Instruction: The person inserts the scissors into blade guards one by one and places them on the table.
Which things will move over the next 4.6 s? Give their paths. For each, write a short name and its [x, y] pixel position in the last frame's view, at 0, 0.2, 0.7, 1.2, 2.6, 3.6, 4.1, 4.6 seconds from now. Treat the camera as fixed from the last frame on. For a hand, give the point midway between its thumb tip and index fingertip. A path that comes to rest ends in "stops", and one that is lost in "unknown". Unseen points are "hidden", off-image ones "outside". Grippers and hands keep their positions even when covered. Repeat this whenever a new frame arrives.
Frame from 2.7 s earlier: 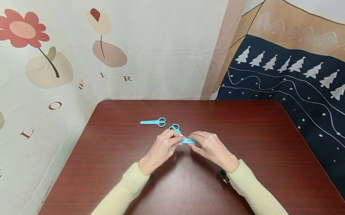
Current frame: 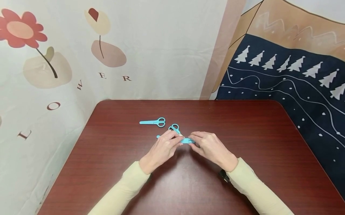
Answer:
turquoise scissors: [190, 141] [191, 142] [191, 144] [191, 145] [155, 134] stops
turquoise blade guard: [183, 141] [182, 142] [179, 145] [179, 145] [144, 135] [146, 133] [145, 135] [143, 134]
left hand: [179, 142] [179, 144] [179, 147] [178, 147] [142, 136] [142, 133] stops

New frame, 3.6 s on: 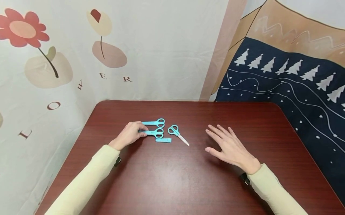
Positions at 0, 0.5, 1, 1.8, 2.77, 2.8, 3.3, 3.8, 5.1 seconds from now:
turquoise scissors: [178, 134] [178, 134] [178, 134] [177, 134] [183, 134] [184, 134] [192, 137] [193, 138] [199, 143]
left hand: [142, 134] [142, 136] [141, 134] [140, 144] [144, 146] [144, 146] [152, 145] [162, 143] [165, 149]
right hand: [202, 140] [200, 141] [191, 140] [171, 139] [177, 140] [177, 140] [187, 140] [189, 141] [194, 143]

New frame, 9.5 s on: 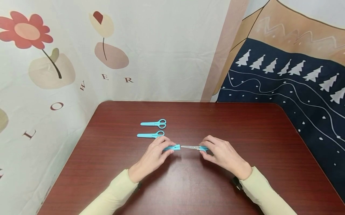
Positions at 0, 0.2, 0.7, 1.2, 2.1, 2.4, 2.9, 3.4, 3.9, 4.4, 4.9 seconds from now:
turquoise scissors: [199, 148] [199, 148] [198, 148] [195, 148] [194, 148] [193, 148] stops
turquoise blade guard: [172, 148] [172, 148] [174, 147] [175, 148] [177, 149] [177, 149] [178, 149] stops
right hand: [196, 150] [196, 151] [195, 150] [193, 150] [190, 150] [189, 151] stops

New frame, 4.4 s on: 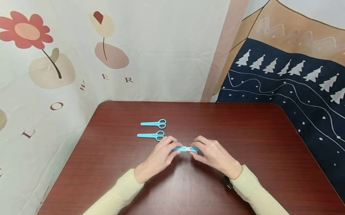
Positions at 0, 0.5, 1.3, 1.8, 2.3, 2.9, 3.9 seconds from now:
turquoise scissors: [191, 149] [191, 150] [190, 150] [189, 150] [190, 150] [189, 151] [181, 150]
turquoise blade guard: [179, 149] [180, 150] [180, 150] [180, 150] [180, 150] [180, 151] [171, 149]
left hand: [176, 150] [177, 151] [177, 152] [178, 152] [179, 152] [178, 153] [168, 151]

